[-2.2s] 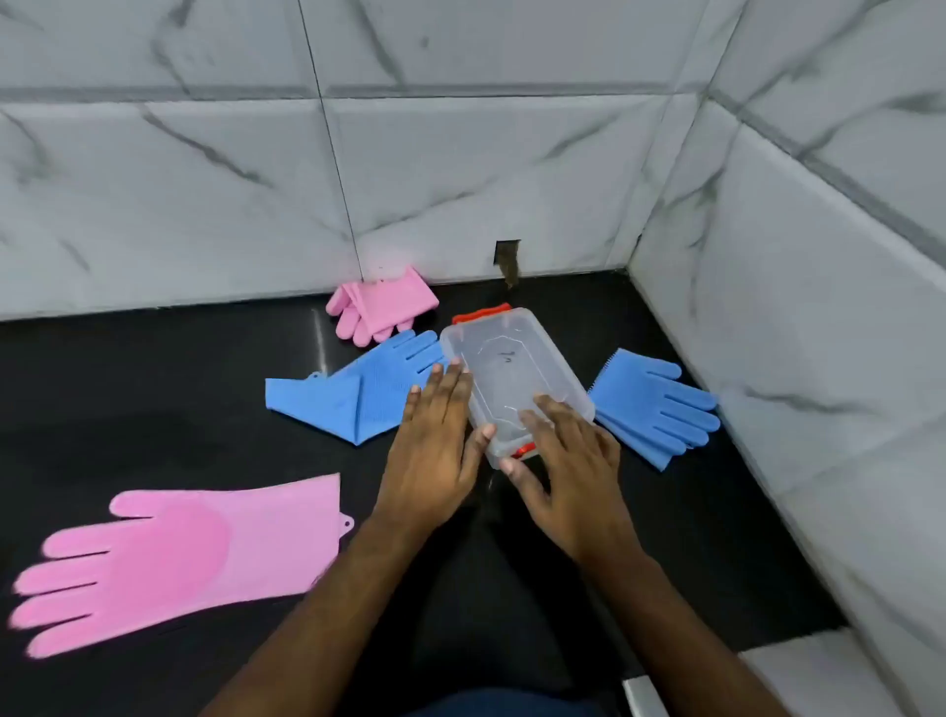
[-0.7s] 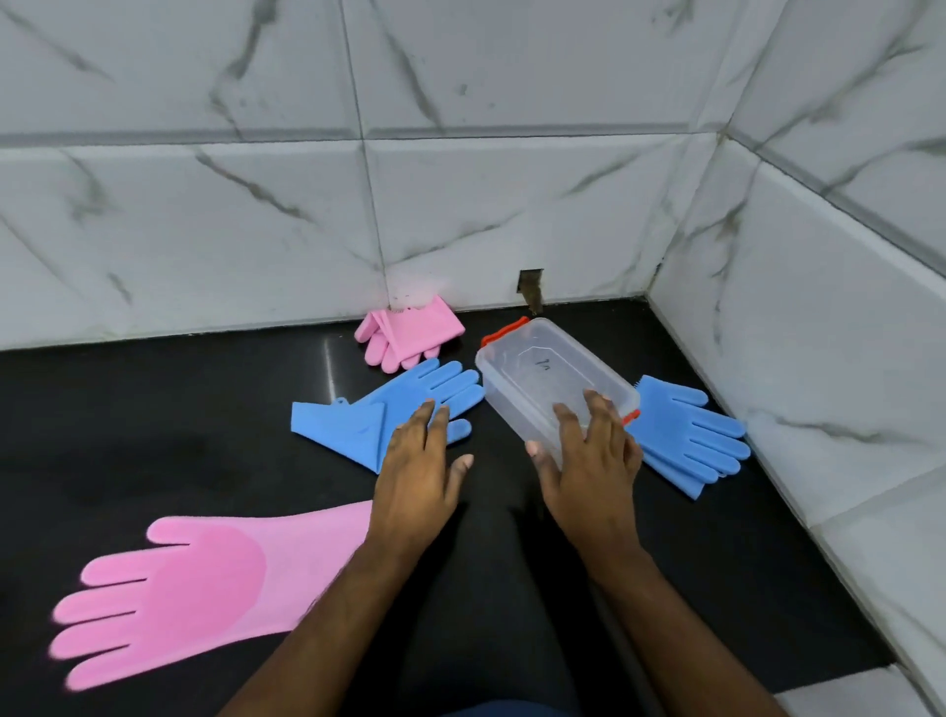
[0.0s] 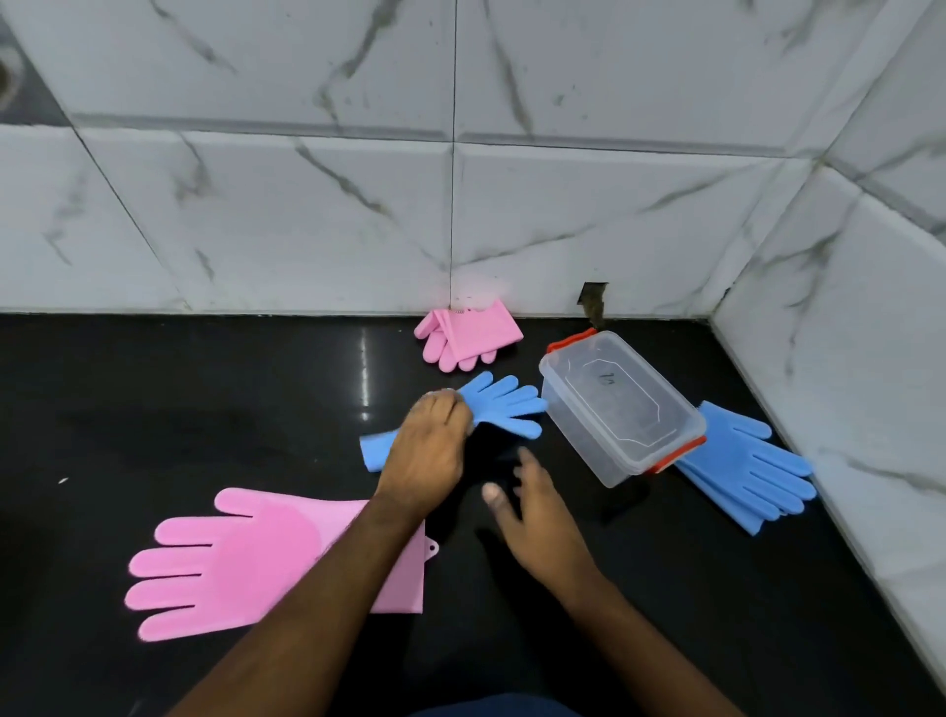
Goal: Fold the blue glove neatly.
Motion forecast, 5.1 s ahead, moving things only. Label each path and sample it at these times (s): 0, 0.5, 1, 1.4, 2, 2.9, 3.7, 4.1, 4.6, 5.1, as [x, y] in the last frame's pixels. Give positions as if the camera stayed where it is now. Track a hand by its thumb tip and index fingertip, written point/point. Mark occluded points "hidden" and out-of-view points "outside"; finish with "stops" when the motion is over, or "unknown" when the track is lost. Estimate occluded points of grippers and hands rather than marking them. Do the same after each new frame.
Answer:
blue silicone glove: [464, 414] [570, 527] [772, 629] [830, 691] outside stops
blue silicone glove: [733, 461] [733, 461] [733, 461] [733, 461] [733, 452] [897, 450] [723, 632] [769, 661] [774, 655] [731, 646]
left hand: [458, 428]/[463, 429] [596, 595]/[623, 576] [735, 701]/[732, 661] [758, 630]/[775, 576] [740, 549]/[742, 488] [843, 454]/[872, 435] [744, 542]/[761, 563] [801, 574]/[814, 603] [813, 589]/[820, 613] [771, 575]/[785, 581]
right hand: [487, 479]/[517, 443] [605, 532]/[577, 539] [806, 649]/[854, 666] [775, 598]/[812, 563] [762, 484]/[756, 488] outside [845, 635]/[803, 614] [878, 638]/[937, 651] [893, 630]/[867, 615] [851, 628]/[873, 638]

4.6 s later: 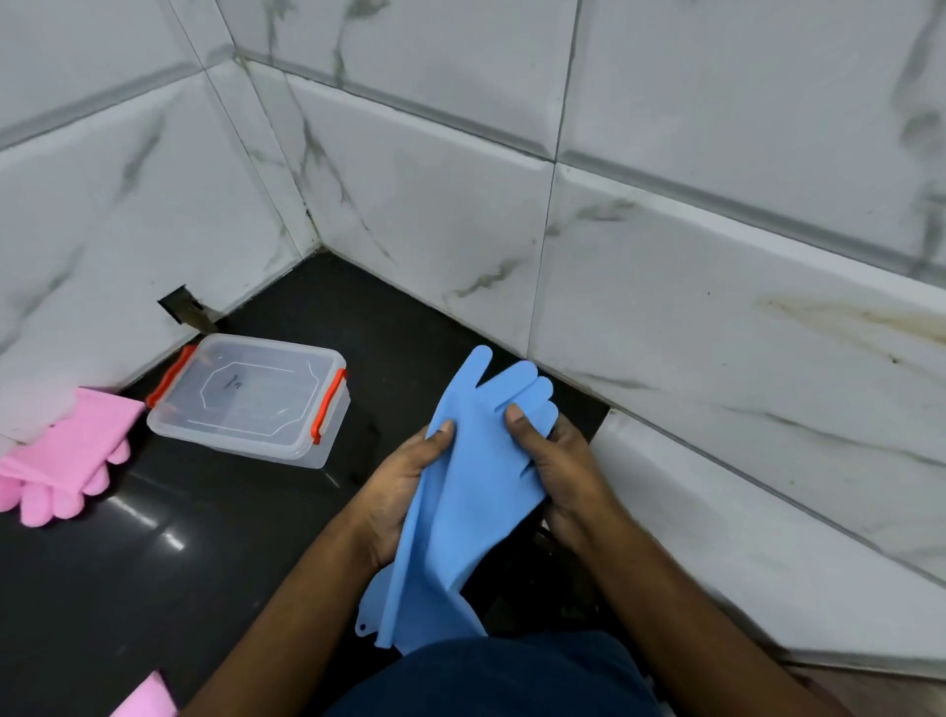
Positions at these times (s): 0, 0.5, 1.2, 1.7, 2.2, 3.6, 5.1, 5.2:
blue silicone glove: [375, 603] [375, 603] [375, 603] [375, 603] [388, 608] [444, 525] [460, 475] [461, 482]
blue silicone glove: [467, 495] [459, 506] [462, 509] [459, 512] [463, 514] [479, 490] [485, 458] [484, 465]
left hand: [457, 427]/[484, 430] [449, 431]/[462, 424] [453, 443]/[459, 445] [451, 445]/[441, 441] [450, 467]/[424, 457] [425, 482]/[418, 464] [445, 450]/[423, 466] [448, 448]/[415, 443]
right hand: [507, 410]/[503, 406] [511, 417]/[529, 408] [515, 420]/[532, 404] [521, 426]/[542, 403] [521, 443]/[550, 404] [528, 421]/[515, 402] [515, 427]/[536, 426] [507, 430]/[536, 412]

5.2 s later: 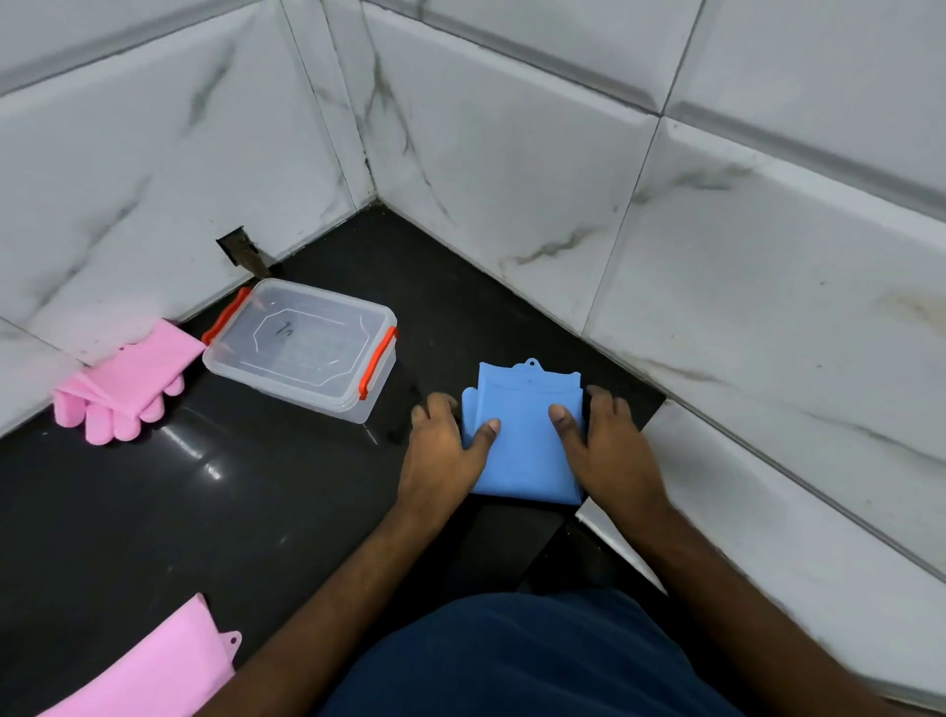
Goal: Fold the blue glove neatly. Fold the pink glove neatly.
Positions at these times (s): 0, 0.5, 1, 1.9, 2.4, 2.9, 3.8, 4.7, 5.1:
blue silicone glove: [503, 455] [501, 463] [524, 451] stops
pink silicone glove: [151, 671] [151, 671] [151, 671] outside [358, 526] [394, 520] [460, 552] stops
pink silicone glove: [127, 381] [127, 381] [127, 381] [127, 381] [127, 381] [127, 381] [127, 381] [73, 511] [89, 552]
left hand: [493, 420]/[459, 411] [484, 422]/[445, 401] [302, 518]/[280, 501] [176, 616]/[174, 600] [298, 515]/[243, 492] [311, 500]/[273, 468] [155, 452]/[67, 462] [10, 484]/[72, 457] outside/[43, 496]
right hand: [556, 409]/[586, 393] [541, 417]/[578, 377] [355, 513]/[366, 463] [200, 592]/[207, 585] [441, 519]/[417, 497] [434, 551]/[435, 523] [184, 441]/[169, 425] [108, 590]/[122, 586] [116, 657]/[119, 604]

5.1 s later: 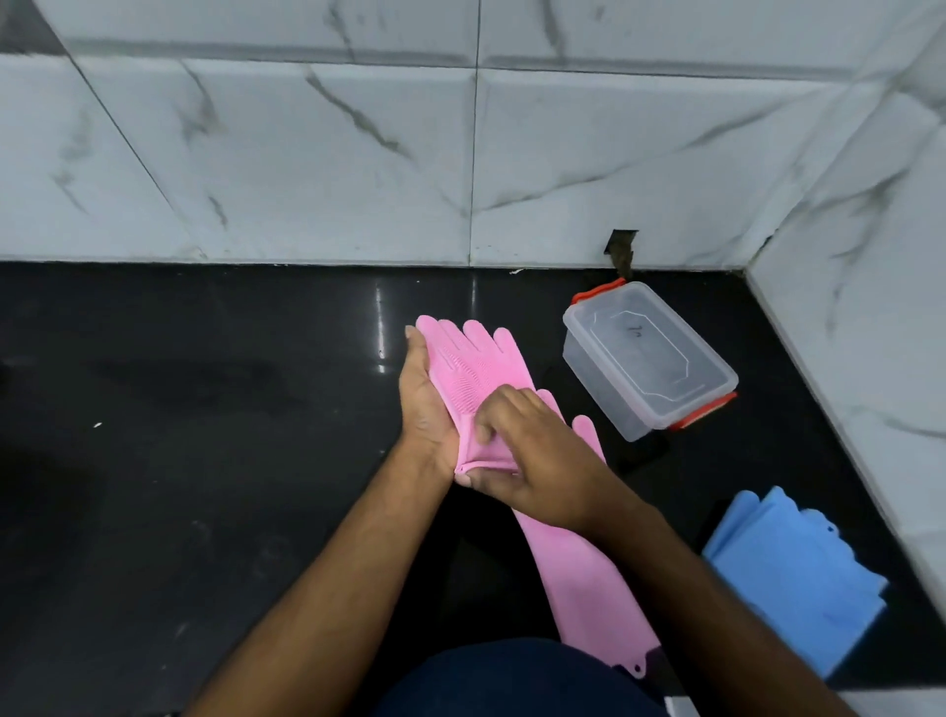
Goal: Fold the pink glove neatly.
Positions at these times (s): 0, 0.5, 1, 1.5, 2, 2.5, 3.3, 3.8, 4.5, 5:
pink silicone glove: [565, 562] [565, 562] [565, 562] [565, 562] [565, 562] [565, 562] [545, 556] [549, 561] [526, 553] [541, 534]
pink silicone glove: [473, 390] [566, 502] [569, 508] [568, 493] [560, 504] [567, 519] [568, 519] [564, 522] [543, 521] [562, 531]
left hand: [425, 323]/[472, 335] [562, 359]/[542, 367] [535, 429]/[497, 407] [517, 405]/[512, 414] [495, 419]/[498, 419] [520, 433]/[485, 407] [573, 531]/[506, 477] [563, 567]/[524, 525] [511, 583]/[516, 546] [516, 537]/[519, 554]
right hand: [460, 471]/[480, 440] [597, 511]/[597, 490] [614, 539]/[627, 526] [601, 525]/[605, 472] [612, 553]/[612, 502] [624, 565]/[625, 532] [641, 554]/[640, 559] [618, 552]/[637, 524] [606, 581]/[589, 559] [615, 536]/[624, 548]

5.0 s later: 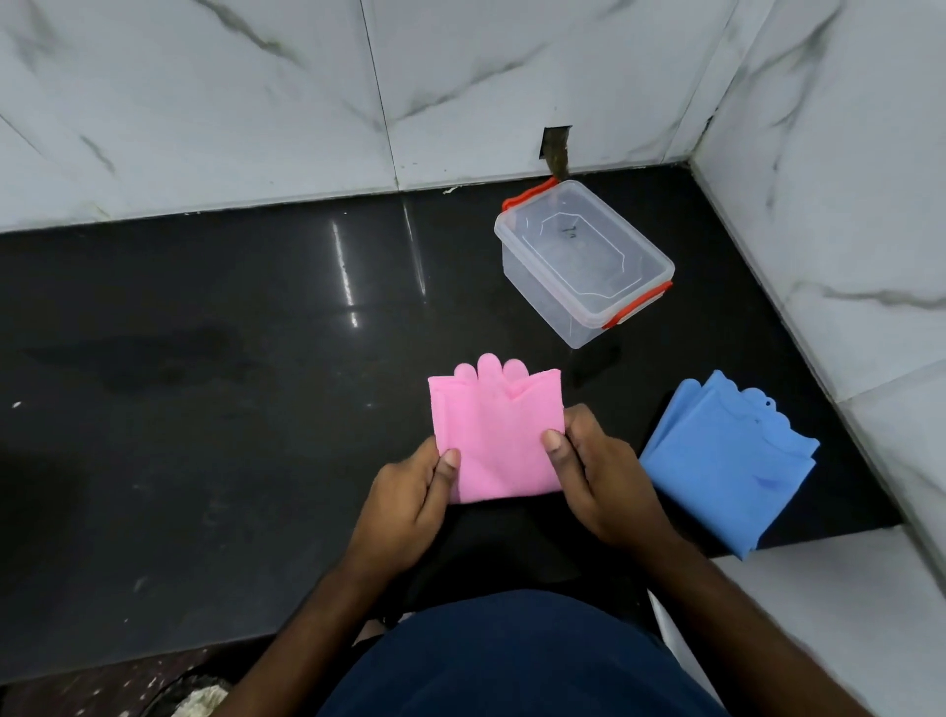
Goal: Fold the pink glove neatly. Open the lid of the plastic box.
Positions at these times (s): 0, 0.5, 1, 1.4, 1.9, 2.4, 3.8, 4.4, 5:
pink silicone glove: [500, 451] [501, 460] [527, 474] [575, 456] [566, 448] stops
pink silicone glove: [498, 438] [497, 447] [511, 463] [557, 445] stops
clear plastic box: [579, 269] [579, 269] [579, 269] [579, 269] [579, 269] [545, 259] [470, 323] stops
clear plastic lid: [585, 251] [585, 251] [585, 251] [585, 251] [585, 251] [551, 241] [469, 303] stops
left hand: [452, 449]/[461, 466] [461, 447]/[439, 445] [471, 431]/[465, 430] [520, 397]/[510, 396] [544, 320]/[529, 296] [554, 312]/[558, 284] [493, 318]/[462, 276] [374, 312]/[393, 287] [487, 313]/[449, 263]
right hand: [549, 434]/[560, 445] [539, 426]/[556, 422] [530, 429]/[552, 393] [585, 408]/[607, 373] [603, 345]/[646, 280] [599, 293]/[599, 288] [520, 277]/[519, 259] [499, 317]/[493, 291] [531, 302]/[543, 270]

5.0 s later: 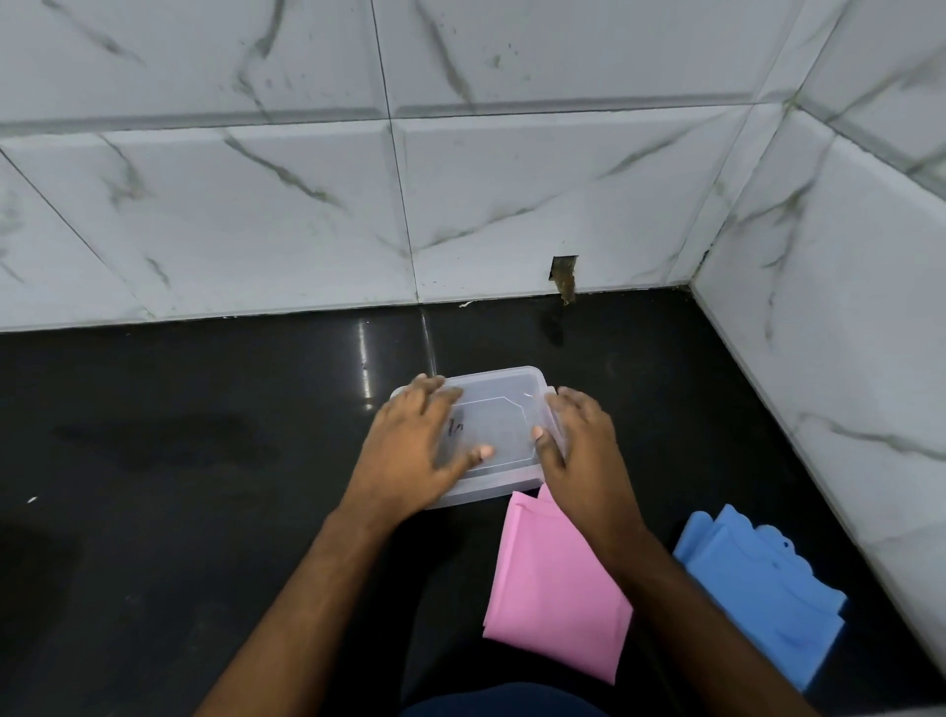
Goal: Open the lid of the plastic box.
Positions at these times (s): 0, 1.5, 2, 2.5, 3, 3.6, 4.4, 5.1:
clear plastic box: [476, 446] [472, 444] [472, 445] [475, 443] [475, 443] [477, 440] [563, 391] [563, 391]
clear plastic lid: [476, 429] [476, 423] [477, 427] [479, 421] [481, 421] [481, 419] [495, 405] [422, 419]
left hand: [493, 443]/[459, 385] [551, 469]/[542, 354] [549, 472]/[536, 377] [559, 467]/[551, 363] [565, 468]/[554, 361] [564, 460]/[549, 366] [574, 467]/[581, 350] [418, 424]/[401, 348]
right hand: [536, 427]/[549, 394] [560, 451]/[560, 403] [558, 448]/[562, 416] [553, 441]/[569, 413] [563, 444]/[572, 409] [567, 442]/[575, 412] [652, 423]/[653, 403] [447, 454]/[441, 430]

